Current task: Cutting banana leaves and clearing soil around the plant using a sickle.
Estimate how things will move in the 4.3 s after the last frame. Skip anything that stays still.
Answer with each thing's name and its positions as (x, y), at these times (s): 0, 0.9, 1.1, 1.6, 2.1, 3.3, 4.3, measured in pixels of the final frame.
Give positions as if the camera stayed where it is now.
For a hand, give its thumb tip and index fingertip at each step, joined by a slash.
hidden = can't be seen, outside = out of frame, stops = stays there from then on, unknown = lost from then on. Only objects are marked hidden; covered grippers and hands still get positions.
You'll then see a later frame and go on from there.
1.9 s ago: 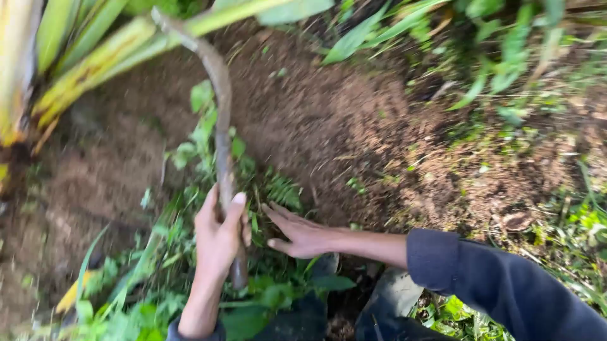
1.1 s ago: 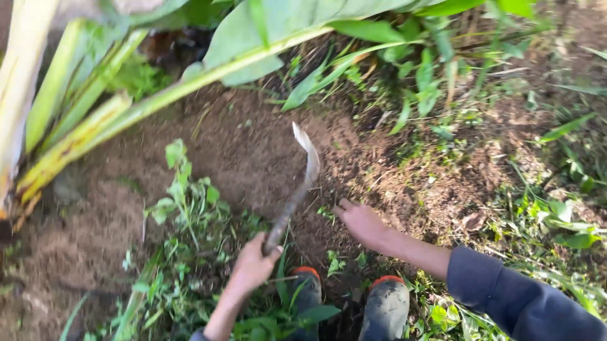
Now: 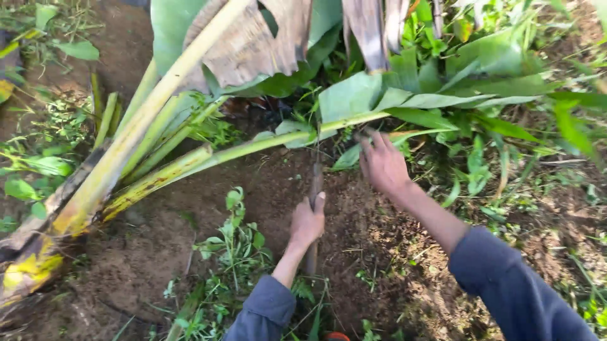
sickle with wooden handle: (317, 175) (299, 210) (299, 218) (297, 219) (295, 244) (298, 229) (260, 267)
green banana leaf: (446, 85) (407, 92) (410, 89) (445, 91) (416, 75) (466, 140) (493, 152)
left hand: (319, 194)/(315, 207) (304, 241)/(309, 258) (305, 255)/(312, 273) (303, 251)/(306, 272) (300, 280)/(301, 301) (298, 261)/(299, 269) (265, 316)/(260, 336)
right hand: (361, 152)/(361, 144) (373, 113)/(359, 121) (362, 117)/(354, 125) (376, 117)/(363, 126) (359, 118)/(348, 130) (322, 184)/(342, 184) (347, 181)/(370, 181)

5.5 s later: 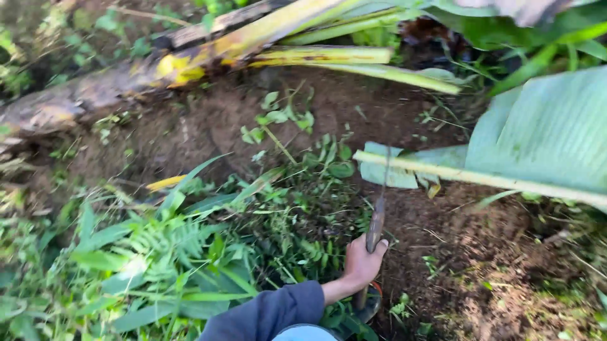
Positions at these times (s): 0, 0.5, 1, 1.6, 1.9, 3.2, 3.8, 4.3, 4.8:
sickle with wooden handle: (380, 207) (161, 189) (330, 172) (505, 155) (539, 2) (565, 223) (447, 297) (471, 306) (459, 281)
green banana leaf: hidden (390, 52) (214, 186) hidden hidden hidden hidden hidden hidden
left hand: (384, 241)/(370, 254) (234, 199)/(260, 212) (312, 177)/(311, 190) (482, 190)/(475, 194) (539, 19)/(523, 38) (519, 217)/(511, 196) (414, 303)/(405, 285) (454, 309)/(438, 285) (440, 286)/(422, 266)

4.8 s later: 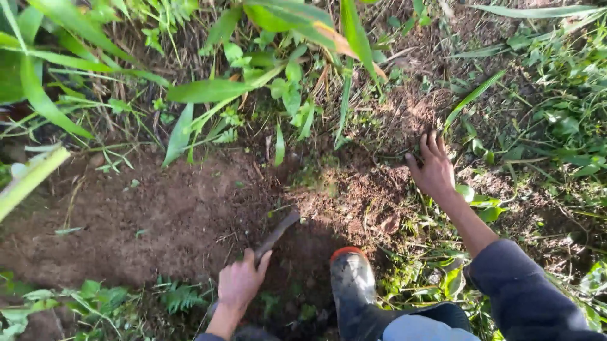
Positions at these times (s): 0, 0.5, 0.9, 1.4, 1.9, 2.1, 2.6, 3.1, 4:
sickle with wooden handle: (280, 230) (343, 190) (345, 166) (333, 155) (322, 162) (312, 175) (309, 178) (315, 144) (294, 188)
left hand: (270, 256)/(249, 257) (337, 215)/(320, 219) (341, 181)/(325, 187) (340, 162)/(324, 172) (324, 176)/(308, 186) (311, 194)/(292, 201) (311, 192)/(296, 201) (320, 151)/(303, 162) (291, 212)/(270, 223)
right hand: (406, 154)/(423, 134) (412, 156)/(421, 138) (413, 158)/(421, 140) (397, 129)/(394, 107) (394, 126)/(388, 108) (390, 128)/(387, 107) (390, 128)/(391, 106) (388, 126)/(390, 108) (391, 126)/(391, 111)

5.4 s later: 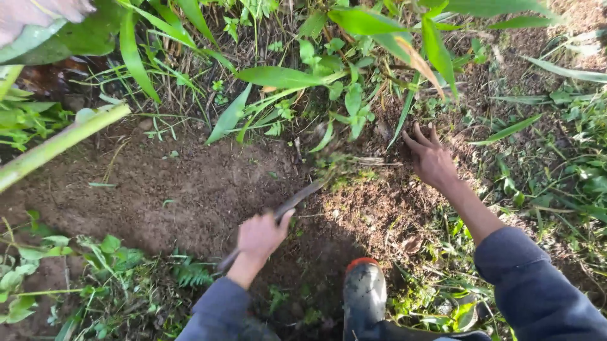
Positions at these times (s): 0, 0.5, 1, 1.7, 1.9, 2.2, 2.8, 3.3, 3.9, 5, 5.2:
sickle with wooden handle: (300, 197) (284, 191) (286, 201) (310, 188) (284, 202) (308, 184) (272, 210) (256, 199) (257, 203) (232, 207) (242, 193)
left hand: (293, 216)/(272, 226) (287, 204)/(267, 217) (286, 215)/(267, 231) (315, 199)/(297, 212) (274, 219)/(253, 231) (312, 194)/(293, 209) (261, 232)/(241, 245) (256, 211)/(232, 216) (255, 222)/(234, 236) (230, 227)/(211, 217) (230, 221)/(225, 212)
right hand: (420, 153)/(402, 134) (417, 153)/(401, 135) (416, 152)/(401, 135) (414, 155)/(398, 137) (417, 156)/(399, 138) (412, 155)/(396, 140) (416, 157)/(400, 140) (412, 155)/(401, 135) (412, 155)/(398, 138) (338, 180)/(352, 146) (317, 212)/(315, 192)

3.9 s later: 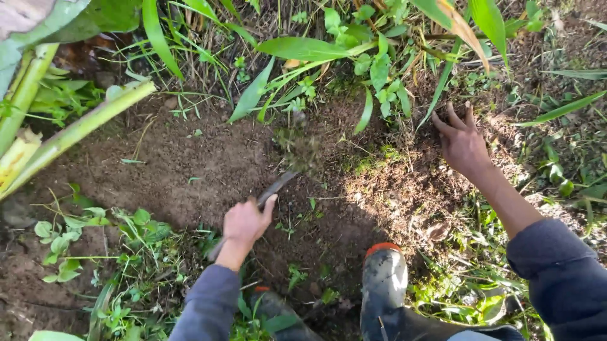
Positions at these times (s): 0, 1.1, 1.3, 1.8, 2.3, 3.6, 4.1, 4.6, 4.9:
sickle with wooden handle: (280, 183) (255, 186) (265, 173) (329, 190) (384, 186) (431, 129) (441, 139) (434, 134) (409, 136)
left hand: (278, 202)/(257, 215) (254, 206)/(236, 195) (254, 200)/(249, 191) (310, 218)/(299, 210) (369, 208)/(354, 198) (423, 147)/(405, 156) (439, 157)/(417, 168) (427, 152)/(411, 164) (403, 163)/(384, 175)
right hand: (447, 136)/(432, 118) (363, 161)/(380, 126) (340, 194)/(339, 173) (408, 173)/(437, 144) (398, 211)/(394, 204) (443, 179)/(459, 164) stops

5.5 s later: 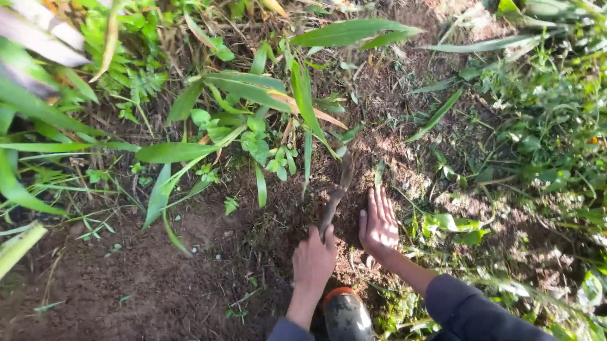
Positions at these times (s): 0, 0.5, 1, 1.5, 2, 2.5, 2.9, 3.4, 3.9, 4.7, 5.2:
sickle with wooden handle: (334, 201) (368, 186) (336, 195) (322, 206) (312, 212) (307, 221) (296, 215) (281, 194) (275, 196) (271, 202) (298, 228)
left hand: (331, 229)/(325, 242) (368, 209)/(353, 217) (328, 218)/(325, 233) (316, 233)/(312, 244) (316, 238)/(309, 250) (314, 256)/(308, 267) (300, 240)/(300, 254) (287, 215)/(293, 224) (277, 213)/(284, 221) (272, 219)/(276, 221) (304, 268)/(308, 277)

